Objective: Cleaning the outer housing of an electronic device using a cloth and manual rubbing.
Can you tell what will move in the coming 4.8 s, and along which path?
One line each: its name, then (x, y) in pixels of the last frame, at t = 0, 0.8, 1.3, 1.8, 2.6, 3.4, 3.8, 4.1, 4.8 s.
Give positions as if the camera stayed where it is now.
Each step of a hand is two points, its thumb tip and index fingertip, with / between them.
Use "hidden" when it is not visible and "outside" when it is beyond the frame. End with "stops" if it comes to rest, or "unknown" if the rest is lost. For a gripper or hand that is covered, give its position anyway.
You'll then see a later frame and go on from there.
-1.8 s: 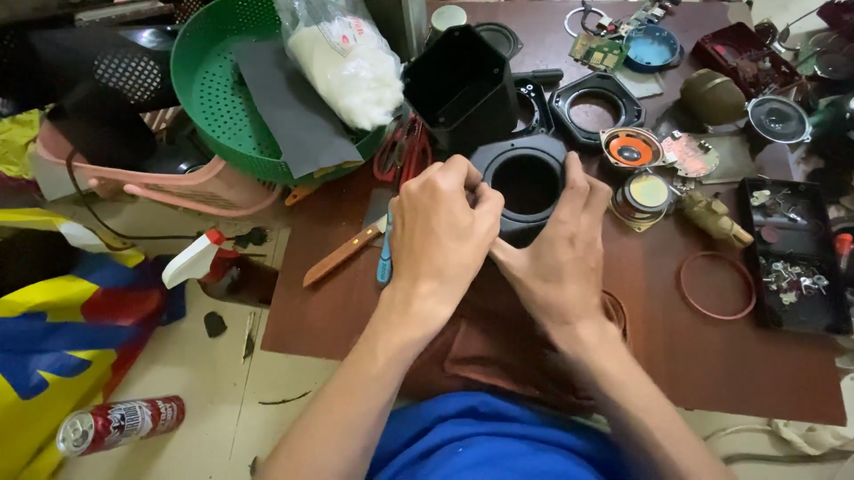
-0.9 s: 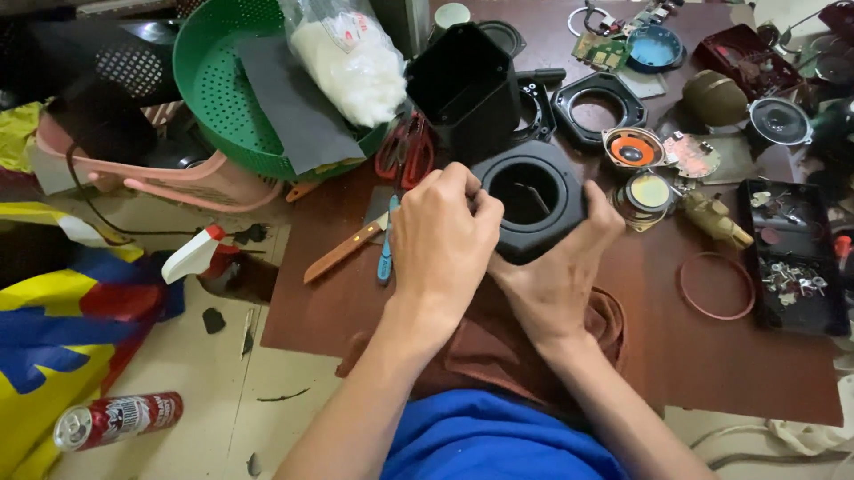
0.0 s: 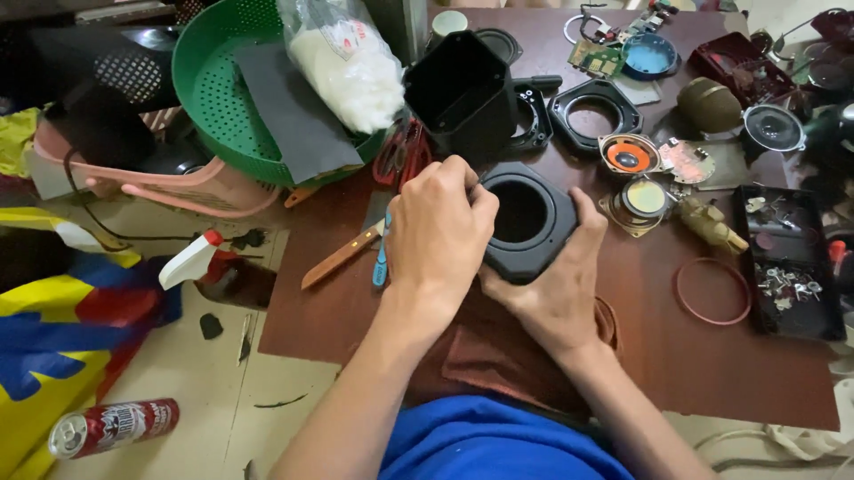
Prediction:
black speaker housing with round opening: (522, 220) (516, 214) (515, 211) (523, 209) (526, 201) (527, 195) stops
razor blade: hidden hidden hidden hidden (481, 210) (505, 223) (506, 226) (502, 217) (490, 211)
left hand: (477, 194)/(466, 197) (465, 203)/(458, 207) (467, 186)/(463, 188) (484, 218)/(476, 219) (478, 219)/(473, 226) (506, 233)/(504, 235) (509, 237)/(507, 239) (503, 230)/(497, 233) (494, 220)/(489, 222)
right hand: (484, 267)/(579, 189) (484, 263)/(602, 195) (470, 259)/(566, 156) (479, 245)/(591, 184) (475, 237)/(592, 171) (497, 230)/(596, 173) (501, 233)/(597, 175) (491, 231)/(595, 174) (492, 231)/(596, 172)

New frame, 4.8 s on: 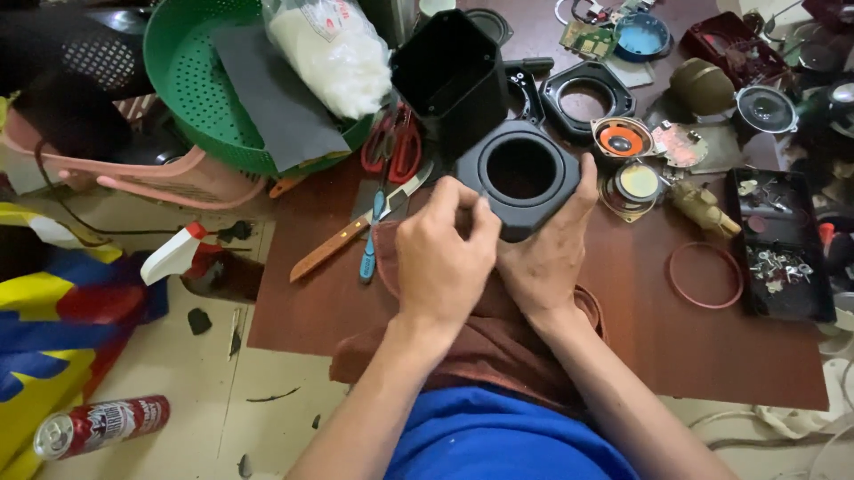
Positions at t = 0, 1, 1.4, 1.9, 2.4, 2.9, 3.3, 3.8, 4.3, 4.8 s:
black speaker housing with round opening: (519, 177) (519, 176) (519, 177) (520, 176) (521, 196) (515, 183) (534, 171) (534, 174) (529, 173) (528, 169)
razor blade: (482, 196) (502, 206) (499, 205) (489, 199) (463, 176) (468, 210) (474, 155) (496, 175) (512, 190) (534, 199)
left hand: (485, 205)/(480, 207) (505, 218)/(500, 221) (505, 217)/(502, 220) (498, 208)/(486, 206) (461, 187)/(459, 194) (468, 220)/(475, 227) (474, 164)/(471, 167) (491, 180)/(487, 185) (512, 193)/(509, 198) (534, 204)/(530, 208)
right hand: (483, 217)/(590, 154) (496, 215)/(590, 158) (494, 216)/(588, 159) (475, 225)/(594, 136) (571, 155)/(576, 156) (554, 215)/(568, 164) (504, 226)/(619, 149) (497, 227)/(590, 156) (497, 232)/(589, 156) (514, 220)/(589, 158)

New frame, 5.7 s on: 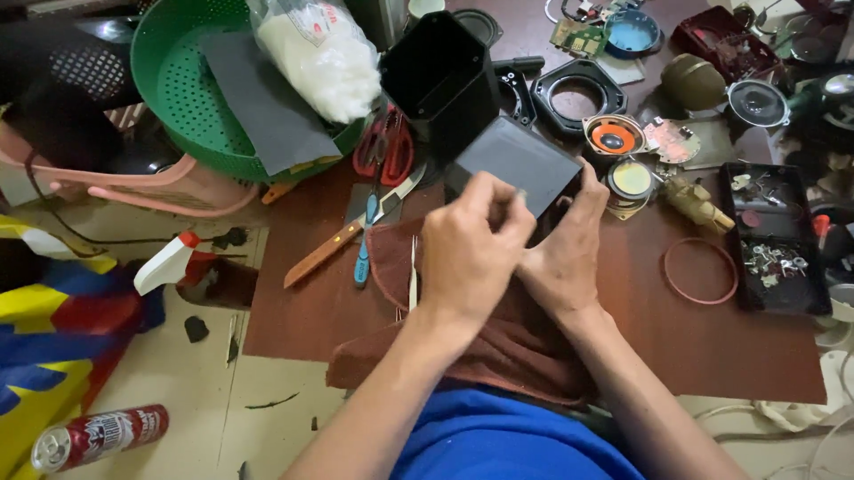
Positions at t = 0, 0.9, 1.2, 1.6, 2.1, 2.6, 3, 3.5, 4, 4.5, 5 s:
black speaker housing with round opening: (520, 171) (526, 175) (523, 177) (524, 176) (521, 174) (532, 176) (534, 215) (539, 203) (566, 187) (575, 175) (564, 178)
razor blade: (519, 197) (484, 170) (460, 153) (486, 174) (446, 170) (451, 180) (458, 186) (443, 193) (443, 226) (424, 216) (424, 216)
left hand: (521, 200)/(515, 204) (483, 178)/(479, 181) (461, 164)/(460, 168) (486, 182)/(482, 188) (457, 180)/(451, 185) (454, 186)/(455, 191) (465, 195)/(468, 199) (456, 195)/(453, 199) (455, 227)/(452, 230) (404, 202)/(390, 188) (420, 181)/(410, 175)
right hand: (500, 228)/(579, 158) (485, 231)/(582, 150) (482, 229)/(582, 151) (486, 226)/(583, 150) (486, 223)/(585, 154) (530, 178)/(553, 166) (573, 160)/(559, 186) (558, 207)/(553, 197) (536, 214)/(562, 221) (534, 208)/(574, 208) (530, 218)/(554, 231)

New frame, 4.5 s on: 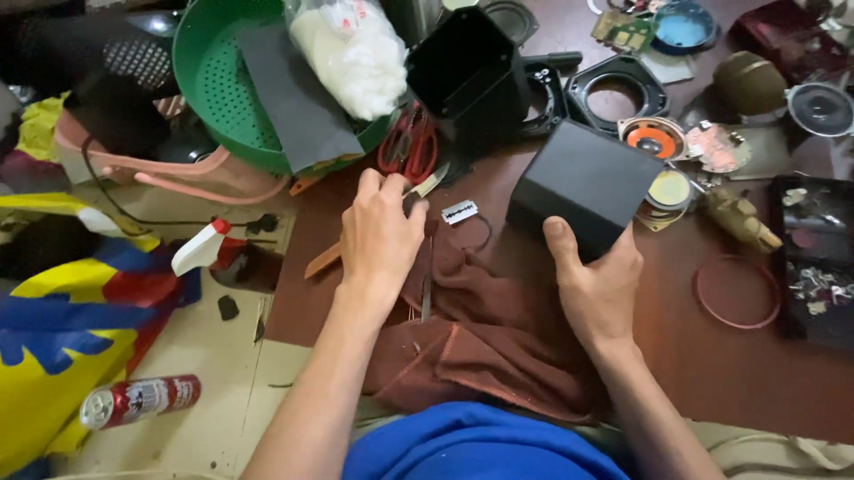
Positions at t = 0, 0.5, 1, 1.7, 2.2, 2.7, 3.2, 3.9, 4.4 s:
black speaker housing with round opening: (584, 189) (573, 192) (559, 206) (569, 209) (559, 208) (562, 202) (559, 201) stops
small piece of sandpaper: hidden (438, 175) (563, 232) (551, 201) (527, 188) (521, 187) (516, 185) (557, 198) (526, 182)
left hand: (420, 206)/(407, 193) (441, 186)/(430, 181) (550, 240)/(565, 232) (549, 214)/(555, 207) (523, 196)/(530, 189) (517, 199)/(523, 190) (515, 191)/(518, 185) (548, 213)/(562, 198) (514, 194)/(522, 183)
right hand: (546, 217)/(581, 220) (540, 227)/(561, 241) (530, 260)/(532, 281) (527, 252)/(539, 285) (521, 253)/(536, 287) (522, 245)/(534, 272) (518, 247)/(527, 271) (529, 252)/(533, 265) (517, 240)/(537, 276)

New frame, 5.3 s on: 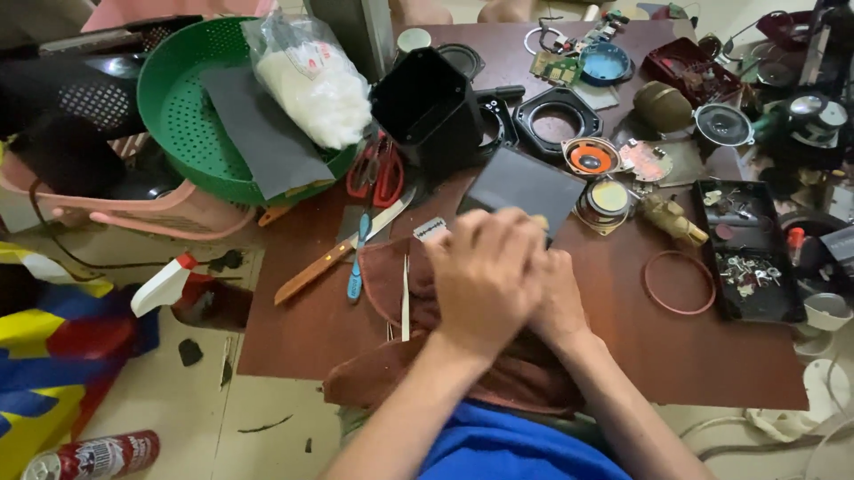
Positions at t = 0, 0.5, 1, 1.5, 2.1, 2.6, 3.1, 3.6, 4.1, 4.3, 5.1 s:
black speaker housing with round opening: (524, 197) (528, 200) (526, 190) (522, 192) (524, 204) (491, 187) (501, 198) stops
small piece of sandpaper: (538, 221) (546, 215) (555, 208) (546, 191) (546, 208) (511, 195) (479, 187) (506, 220) (462, 205) (500, 228) (464, 211)
left hand: (541, 240)/(540, 227) (512, 231)/(520, 213) (567, 231)/(559, 202) (584, 234)/(556, 185) (578, 248)/(552, 198) (533, 235)/(515, 184) (525, 232)/(485, 182) (545, 263)/(512, 212) (531, 258)/(463, 198) (534, 262)/(509, 220) (527, 261)/(471, 205)
right hand: (507, 268)/(524, 281) (501, 254)/(522, 280) (521, 262)/(538, 273) (529, 248)/(544, 245) (542, 256)/(569, 233) (554, 232)/(595, 206) (490, 260)/(549, 173) (500, 264)/(549, 179) (492, 260)/(547, 178) stops

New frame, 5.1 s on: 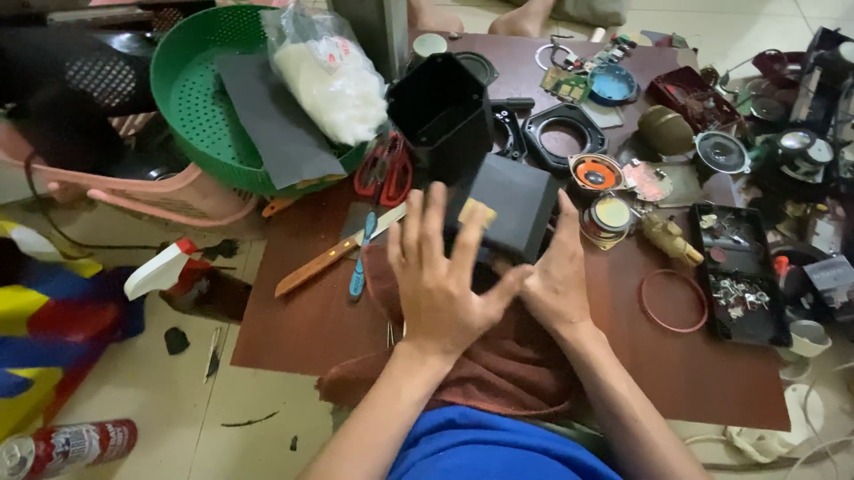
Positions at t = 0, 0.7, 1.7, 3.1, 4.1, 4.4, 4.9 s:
small piece of sandpaper: (478, 213) (473, 189) hidden hidden hidden hidden hidden
left hand: (536, 265)/(486, 208) (510, 235)/(474, 182) (561, 255)/(497, 170) (536, 264)/(482, 165) (537, 260)/(499, 185) (558, 257)/(503, 185) (577, 263)/(511, 183)
right hand: (496, 259)/(557, 188) (502, 252)/(557, 190) (523, 239)/(552, 179) (521, 247)/(549, 179) (514, 240)/(543, 180) (516, 253)/(546, 178) (510, 241)/(548, 181)

